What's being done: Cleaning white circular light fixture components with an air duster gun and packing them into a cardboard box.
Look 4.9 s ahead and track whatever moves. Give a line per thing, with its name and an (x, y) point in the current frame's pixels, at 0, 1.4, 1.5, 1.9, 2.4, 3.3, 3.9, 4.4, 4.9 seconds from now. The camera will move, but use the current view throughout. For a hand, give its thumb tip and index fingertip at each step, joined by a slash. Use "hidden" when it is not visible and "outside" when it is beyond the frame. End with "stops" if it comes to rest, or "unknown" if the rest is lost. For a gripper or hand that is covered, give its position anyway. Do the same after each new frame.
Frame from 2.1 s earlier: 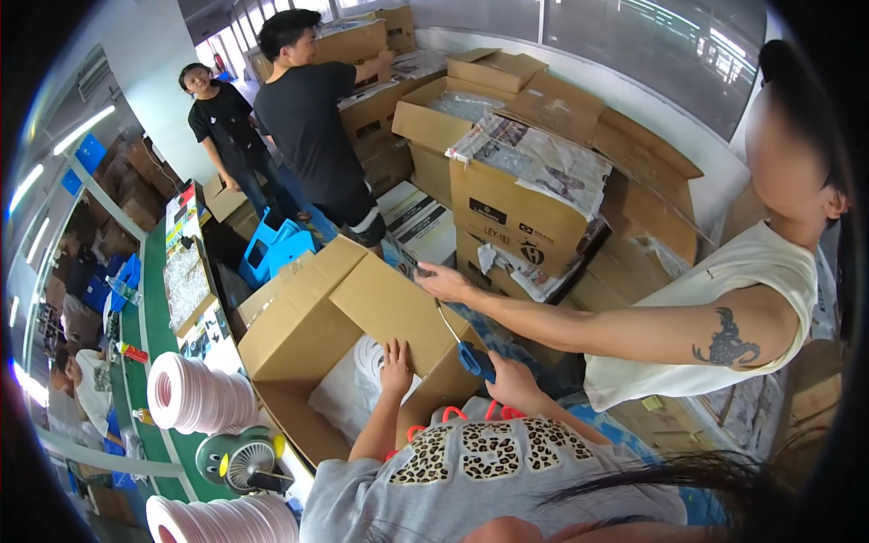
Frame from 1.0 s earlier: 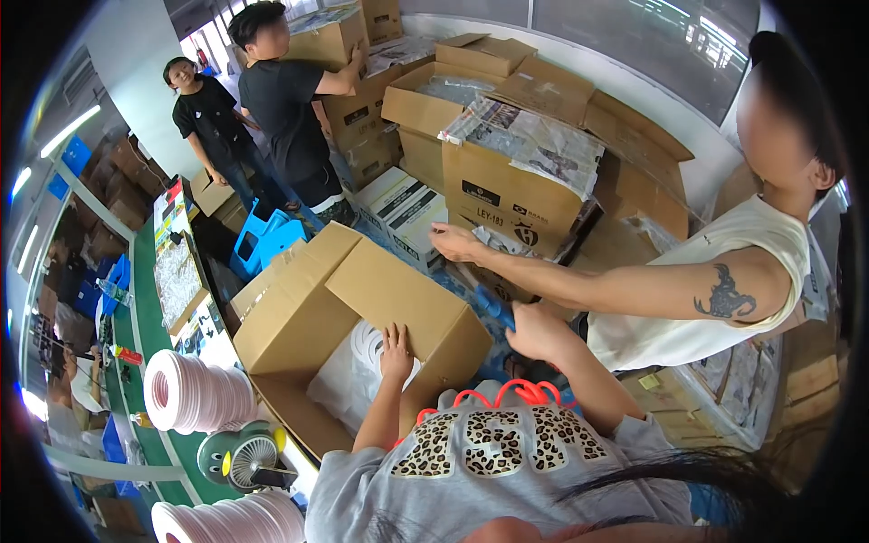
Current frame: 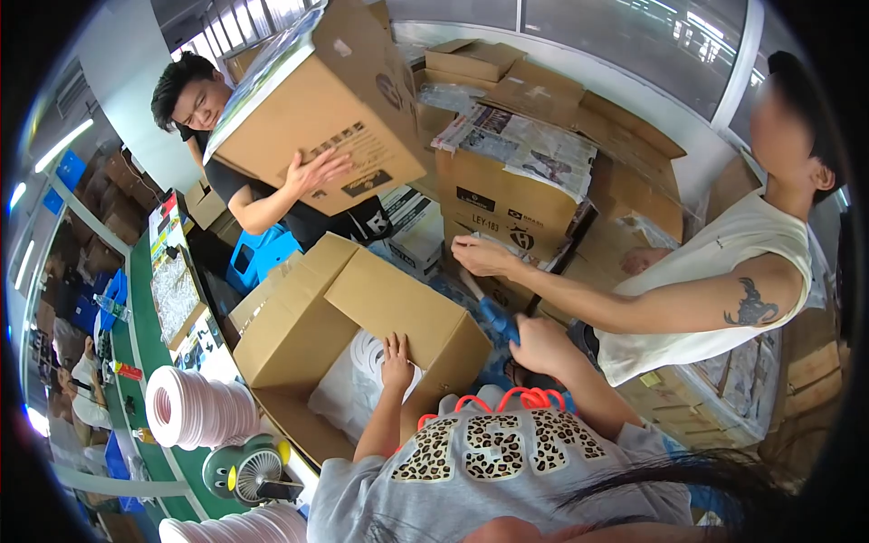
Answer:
blue air duster gun with orange coiled hose: (498, 320) (481, 389) (465, 392) (388, 380) (323, 305) (343, 150) stops
left hand: (407, 364)/(403, 336) (405, 365)/(403, 341) (407, 365)/(403, 341) (400, 361)/(395, 337) (373, 341)/(374, 318) (364, 324)/(366, 300) (267, 286)/(261, 269) (303, 300)/(298, 278) unknown
right hand: (517, 345)/(524, 333) (497, 396)/(480, 373) (487, 396)/(470, 373) (437, 391)/(416, 368) (386, 341)/(373, 319) (407, 266)/(410, 257) (428, 321)/(424, 315) (419, 340)/(415, 334) (482, 382)/(481, 373)

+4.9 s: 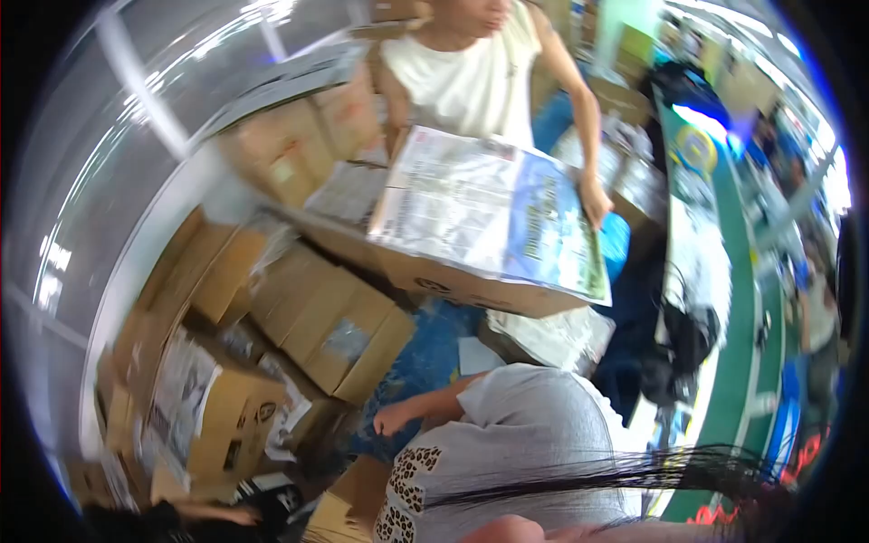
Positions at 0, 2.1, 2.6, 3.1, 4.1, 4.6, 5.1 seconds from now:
right hand: (388, 432)/(381, 432) (493, 338)/(492, 343) (469, 314)/(471, 317) (438, 320)/(433, 322) (408, 341)/(407, 346) (394, 371)/(394, 376) (391, 374)/(391, 378)

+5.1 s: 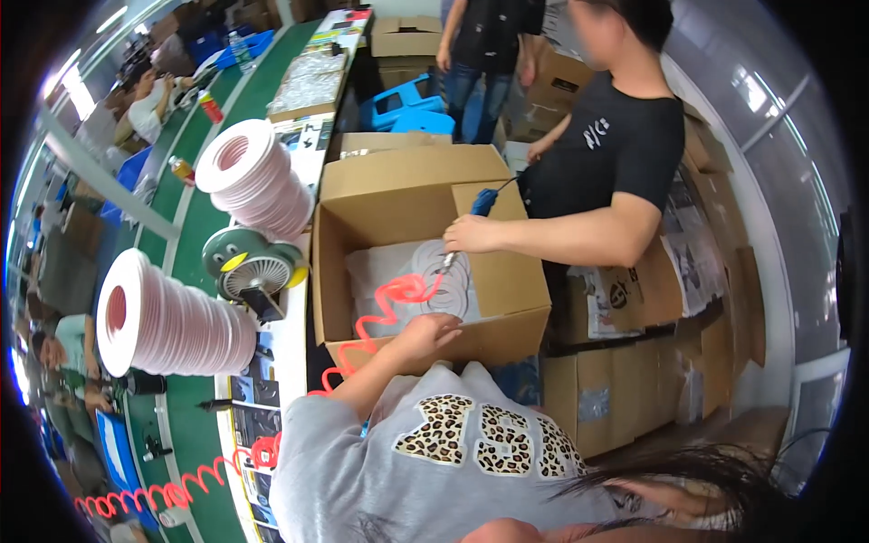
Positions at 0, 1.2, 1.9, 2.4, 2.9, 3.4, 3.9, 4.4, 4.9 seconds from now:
blue air duster gun with orange coiled hose: (483, 204) (479, 327) (484, 322) (481, 322) (492, 345) (571, 395) (544, 391) (550, 391) (550, 387)
white plastic light ring: (449, 295) (449, 295) (449, 295) (441, 301) (428, 286) (442, 276) (422, 283) (537, 267) (564, 322)
left hand: (455, 335)/(454, 323) (476, 363)/(467, 357) (415, 318)/(415, 318) (427, 323)/(429, 319) (429, 313)/(422, 313) (434, 298)/(428, 293) (407, 267)/(407, 272) (505, 243)/(516, 249) (562, 290)/(569, 300)
right hand: (528, 404)/(524, 399) (473, 317)/(487, 293) (475, 371)/(476, 341) (467, 385)/(470, 366) (487, 389)/(488, 364) (542, 428)/(550, 407) (521, 419)/(531, 401) (531, 401)/(546, 393) (536, 400)/(544, 395)

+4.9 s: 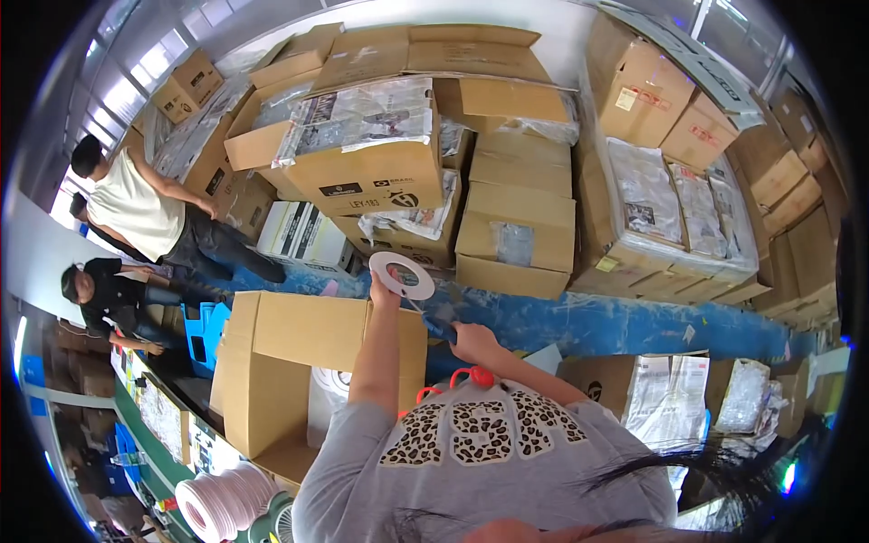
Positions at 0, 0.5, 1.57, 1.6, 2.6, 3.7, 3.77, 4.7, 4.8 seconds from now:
blue air duster gun with orange coiled hose: (440, 329) (427, 319) (436, 323) (437, 323) (424, 349) (442, 326) (441, 329) (361, 256) (347, 271)
white plastic light ring: (402, 276) (396, 293) (381, 286) (380, 286) (365, 256) (361, 268) (362, 269) (331, 314) (331, 321)
left hand: (369, 272)/(384, 264) (371, 285)/(382, 278) (348, 281)/(359, 274) (347, 282)/(358, 274) (323, 269)/(338, 258) (330, 278)/(344, 271) (328, 280)/(342, 272) (297, 324)/(311, 312) (295, 335)/(311, 322)
right hand: (453, 342)/(454, 330) (445, 337)/(441, 328) (453, 335)/(452, 330) (453, 335)/(453, 331) (447, 363)/(435, 345) (462, 340)/(458, 325) (460, 345)/(456, 331) (380, 281)/(375, 277) (368, 277)/(363, 275)

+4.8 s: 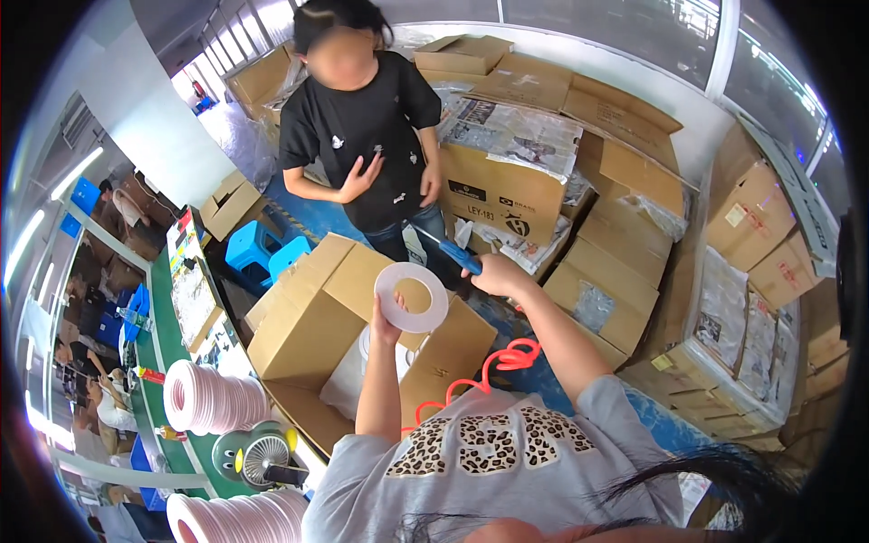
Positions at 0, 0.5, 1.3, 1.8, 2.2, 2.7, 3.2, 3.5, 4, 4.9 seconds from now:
blue air duster gun with orange coiled hose: (460, 257) (500, 265) (515, 275) (496, 320) (469, 353) (458, 350) (456, 347) (454, 349) (478, 363) (489, 377)
white plastic light ring: (411, 297) (417, 314) (414, 324) (405, 331) (372, 337) (177, 371) (178, 397) stops
left hand: (375, 293)/(394, 289) (380, 310)/(400, 308) (377, 324)/(395, 320) (369, 332)/(387, 327) (338, 353)/(351, 338) (178, 400)/(177, 382) (179, 404)/(188, 404) (202, 402)/(221, 416) (402, 380)/(399, 379) (410, 358)/(414, 360)
right hand: (477, 270)/(472, 267) (506, 291)/(501, 283) (514, 295)/(512, 285) (508, 337)/(505, 329) (479, 371)/(471, 356) (467, 367)/(454, 353) (464, 366)/(454, 351) (462, 365)/(450, 349) (478, 376)/(477, 357) (482, 387)/(487, 371)

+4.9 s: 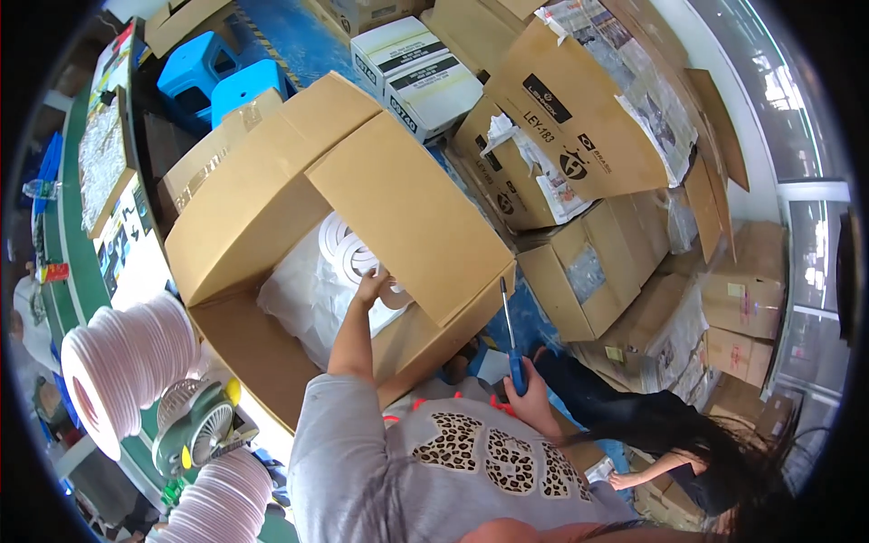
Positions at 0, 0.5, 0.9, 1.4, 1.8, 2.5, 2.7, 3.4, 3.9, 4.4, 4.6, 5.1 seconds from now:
blue air duster gun with orange coiled hose: (517, 371) (533, 358) (478, 369) (480, 323) (514, 277) (466, 332) (472, 328) (507, 323) (500, 343) (521, 331) (552, 313) (542, 321)
white plastic light ring: (391, 285) (333, 308) (303, 221) (419, 149) (396, 161) (404, 159) (428, 188) (408, 182) (437, 194) (328, 245) (282, 296) (190, 385)
left hand: (385, 270)/(384, 269) (349, 311)/(333, 309) (264, 262)/(286, 237) (350, 179)/(387, 163) (335, 198)/(368, 180) (334, 199)/(364, 179) (349, 207)/(383, 188) (361, 153)/(376, 155) (368, 214)/(406, 153) (323, 229)/(334, 216) (269, 271)/(280, 265) (144, 446)/(150, 408)
right hand: (507, 381)/(515, 360) (522, 369)/(527, 348) (492, 386)/(491, 357) (503, 344)/(506, 333) (526, 305)/(531, 293) (493, 353)/(492, 337) (496, 352)/(495, 333) (521, 346)/(522, 330) (511, 367)/(509, 346) (522, 355)/(524, 331) (538, 339)/(543, 316) (532, 344)/(532, 321)

